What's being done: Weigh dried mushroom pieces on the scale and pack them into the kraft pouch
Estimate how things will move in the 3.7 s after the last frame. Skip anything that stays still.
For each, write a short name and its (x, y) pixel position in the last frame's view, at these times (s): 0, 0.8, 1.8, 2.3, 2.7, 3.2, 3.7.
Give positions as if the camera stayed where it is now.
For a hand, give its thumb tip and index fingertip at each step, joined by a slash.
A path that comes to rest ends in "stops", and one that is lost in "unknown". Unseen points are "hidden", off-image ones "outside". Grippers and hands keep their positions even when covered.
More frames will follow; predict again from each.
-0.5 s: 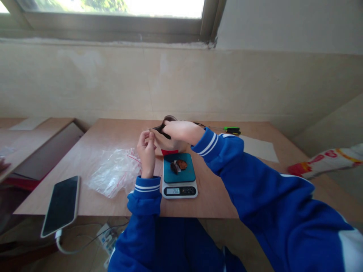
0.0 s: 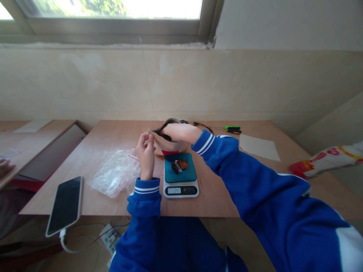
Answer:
kraft paper pouch with red label: (169, 143) (169, 140) (170, 139) (167, 143) (166, 147) (170, 142) (169, 132)
small dark dried mushroom piece: hidden (174, 124) (191, 164) stops
tan and brown dried mushroom piece: hidden hidden hidden hidden hidden (175, 131) (177, 148)
left hand: (153, 134)/(154, 137) (152, 133)/(153, 138) (151, 134)/(152, 139) (152, 137)/(153, 142) (153, 140)/(155, 144) (152, 139)/(154, 142) (172, 148)/(169, 143)

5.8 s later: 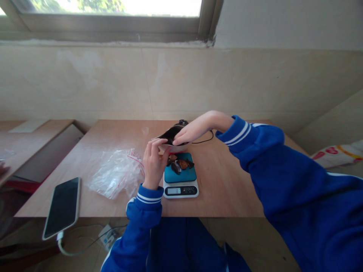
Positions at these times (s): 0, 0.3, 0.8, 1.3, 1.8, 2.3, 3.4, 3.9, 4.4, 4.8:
round dark dried mushroom piece: hidden hidden hidden hidden (208, 130) (189, 170) stops
large curled dried mushroom piece: hidden hidden hidden hidden hidden hidden hidden hidden (177, 149) (186, 141)
left hand: (168, 148)/(166, 141) (170, 146)/(166, 136) (176, 154)/(178, 152) (173, 154)/(175, 150) (167, 144)/(162, 137) (166, 138)/(162, 135) (168, 152)/(170, 151) (172, 156)/(174, 155) (166, 154)/(168, 154) (162, 144)/(162, 144)
right hand: (172, 144)/(175, 145) (175, 147)/(182, 148) unknown

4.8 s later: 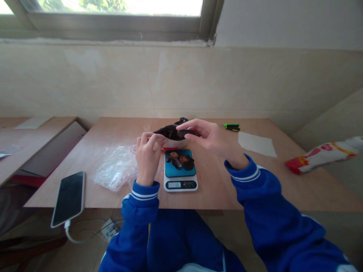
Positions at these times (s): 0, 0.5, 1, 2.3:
kraft paper pouch with red label: (171, 138) (173, 129) stops
large curled dried mushroom piece: (187, 134) (182, 155) (178, 171) (178, 171)
left hand: (163, 139)/(164, 139) (162, 124)/(163, 119) (156, 161)/(159, 159) (161, 177)/(163, 173)
right hand: (186, 137)/(178, 129) (173, 175)/(164, 173) (183, 171)/(178, 165) (214, 174)/(207, 171)

